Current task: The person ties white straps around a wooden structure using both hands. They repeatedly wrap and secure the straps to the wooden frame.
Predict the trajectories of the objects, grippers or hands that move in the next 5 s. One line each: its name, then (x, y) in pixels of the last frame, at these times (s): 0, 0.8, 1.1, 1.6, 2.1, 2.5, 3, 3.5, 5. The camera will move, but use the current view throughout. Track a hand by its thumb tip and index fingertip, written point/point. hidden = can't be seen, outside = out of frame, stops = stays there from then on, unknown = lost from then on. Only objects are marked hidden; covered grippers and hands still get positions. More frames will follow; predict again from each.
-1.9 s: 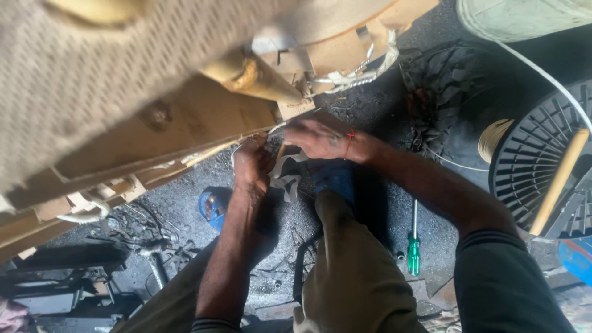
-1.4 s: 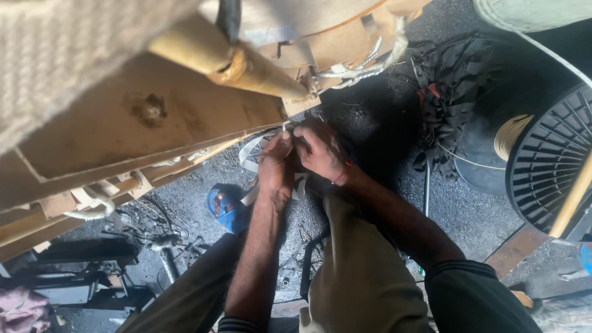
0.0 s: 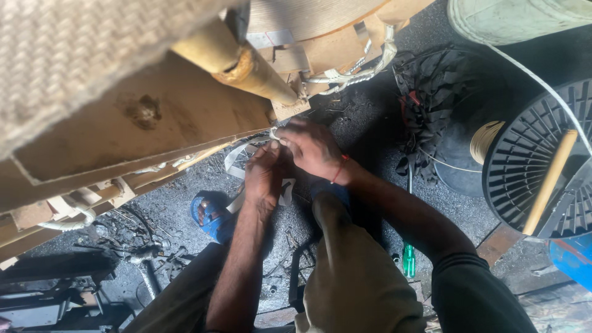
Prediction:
white cloth strap: (237, 161) (296, 175) (291, 168) (327, 153) (271, 153) (247, 145) (240, 161) (238, 160) (258, 151)
metal cutting pliers: hidden outside outside outside outside (539, 163) (320, 117) (314, 110) (431, 133)
left hand: (275, 142)/(282, 138) (294, 146)/(298, 130) (282, 145)/(288, 135) (297, 116)/(299, 115) (299, 114)/(297, 107) (305, 108)/(302, 107) (289, 112)/(294, 108) (292, 115)/(301, 121) (312, 130)/(316, 124)
right hand: (290, 141)/(278, 132) (301, 139)/(287, 132) (320, 130)/(316, 130) (449, 187)/(454, 176) outside (569, 153)/(586, 147) (327, 129)/(332, 122) (318, 119)/(322, 104) (419, 147)/(432, 130)

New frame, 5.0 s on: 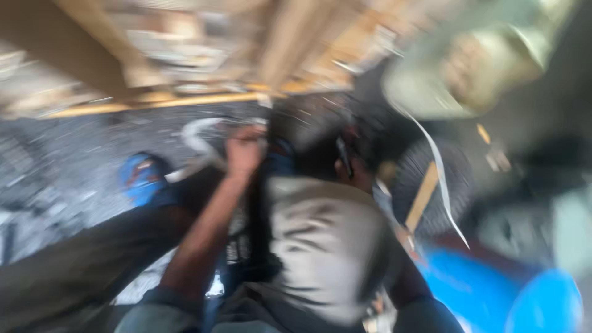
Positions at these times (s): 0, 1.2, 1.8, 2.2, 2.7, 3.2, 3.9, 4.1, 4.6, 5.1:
white cloth strap: (198, 137) (235, 179) (209, 142) (201, 150) (198, 151) (201, 147) (205, 154) (207, 157) (206, 161) (201, 164)
metal cutting pliers: (345, 157) (422, 181) stops
left hand: (257, 133)/(262, 129) (240, 136)/(243, 133) (244, 132)/(239, 121) (271, 105)/(270, 90) (227, 95)/(227, 90) (236, 74)/(238, 76) (253, 127)/(252, 136) (257, 131)/(257, 133) (257, 131)/(257, 135) (257, 129)/(253, 125)
right hand: (337, 164)/(345, 156) (253, 149)/(253, 128) (264, 102)/(262, 98) (266, 102)/(257, 100) (261, 110)/(260, 102) (259, 111)/(258, 102) (253, 114)/(252, 100) (249, 129)/(265, 103) (248, 132)/(249, 117) (263, 105)/(259, 105)

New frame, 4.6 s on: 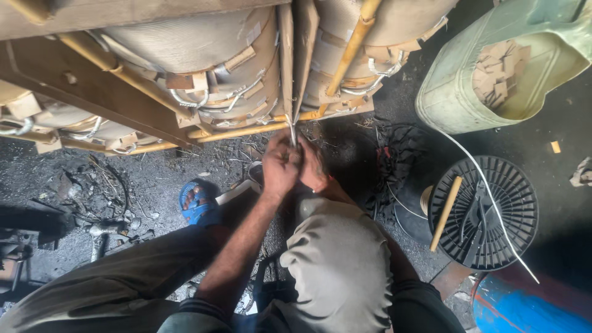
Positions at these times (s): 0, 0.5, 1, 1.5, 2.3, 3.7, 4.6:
white cloth strap: (252, 178) (248, 180) (273, 185) (275, 177) (278, 175) (249, 179) (244, 190)
left hand: (296, 150)/(296, 154) (298, 147)/(295, 144) (278, 129)/(281, 102) (286, 125)/(286, 111) (294, 123)/(289, 108) (300, 135)/(309, 126) (298, 144)/(293, 141)
right hand: (290, 151)/(292, 137) (302, 125)/(300, 125) (294, 130)/(292, 123) (291, 138)/(291, 130) (293, 132)/(293, 127) (288, 105)/(296, 100) (292, 123)/(296, 118)

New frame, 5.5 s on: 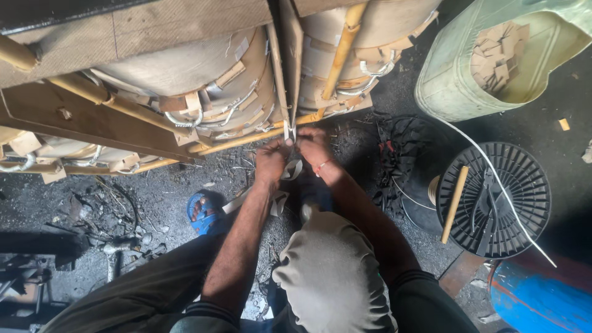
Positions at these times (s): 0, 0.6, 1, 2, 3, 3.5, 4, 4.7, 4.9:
white cloth strap: (285, 180) (261, 189) (257, 185) (284, 176) (282, 188) (284, 191) (253, 181) (291, 169) (301, 175)
left hand: (292, 142)/(294, 145) (291, 145)/(289, 139) (292, 146)/(287, 133) (290, 146)/(294, 154) (294, 142)/(296, 139) (290, 145)/(295, 142) (293, 150)/(298, 146) (292, 153)/(291, 139) (292, 157)/(296, 144)
right hand: (290, 139)/(290, 135) (297, 138)/(306, 127) (297, 141)/(297, 138) (302, 143)/(306, 145) (298, 153)/(300, 143) (301, 144)/(303, 136) (303, 148)/(296, 139) (311, 156)/(306, 158) (328, 146)/(322, 145)

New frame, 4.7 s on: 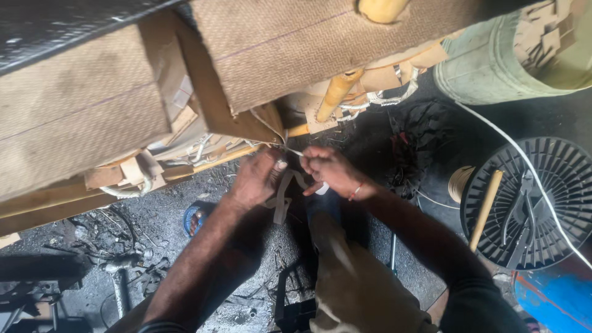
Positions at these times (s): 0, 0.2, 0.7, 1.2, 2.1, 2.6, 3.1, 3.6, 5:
white cloth strap: (286, 183) (297, 190) (307, 195) (288, 196) (275, 192) (278, 192) (251, 232) (321, 211) (309, 197)
metal cutting pliers: (524, 196) (524, 196) (524, 196) (527, 209) (300, 153) (305, 154) (521, 203) (526, 223) (526, 223)
left hand: (285, 167)/(282, 153) (286, 169)/(289, 156) (285, 146)/(284, 147) (276, 145)/(274, 145) (276, 152)/(282, 157) (276, 153)/(279, 159) (323, 179)/(321, 170) (293, 167)/(296, 163) (296, 147)/(270, 108)
right hand: (309, 164)/(303, 166) (327, 153)/(321, 152) (498, 228)/(502, 235) (517, 203)/(510, 207) (304, 165)/(305, 156) (301, 167)/(311, 152) (500, 213)/(539, 207) (338, 165)/(333, 149) (331, 114)/(332, 97)

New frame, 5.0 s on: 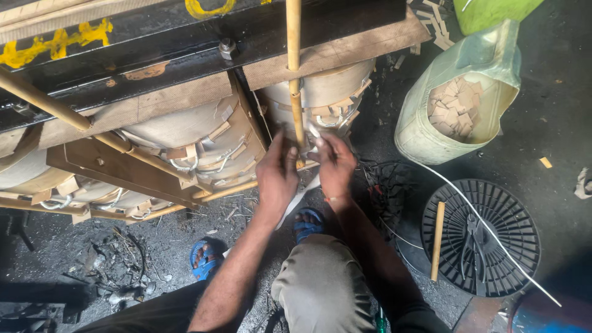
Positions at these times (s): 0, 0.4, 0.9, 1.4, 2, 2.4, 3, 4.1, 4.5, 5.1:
white cloth strap: (303, 192) (308, 190) (298, 196) (307, 208) (273, 229) (268, 236) (272, 218) (269, 229) (247, 243) (268, 229)
left hand: (297, 149)/(285, 126) (295, 156)/(291, 150) (290, 180)/(288, 187) (297, 180)/(301, 181) (312, 179)/(310, 176) (308, 173)/(304, 161) (310, 173)/(305, 160) (307, 174)/(300, 168) (307, 166)/(310, 171) (308, 171)/(306, 163)
right hand: (320, 146)/(320, 135) (313, 154)/(304, 130) (314, 155)/(307, 157) (311, 206)/(311, 208) (308, 147)/(308, 152) (308, 140)/(307, 144) (314, 137)/(314, 141) (318, 161)/(316, 159) (316, 178)/(311, 175) (316, 165)/(317, 155)

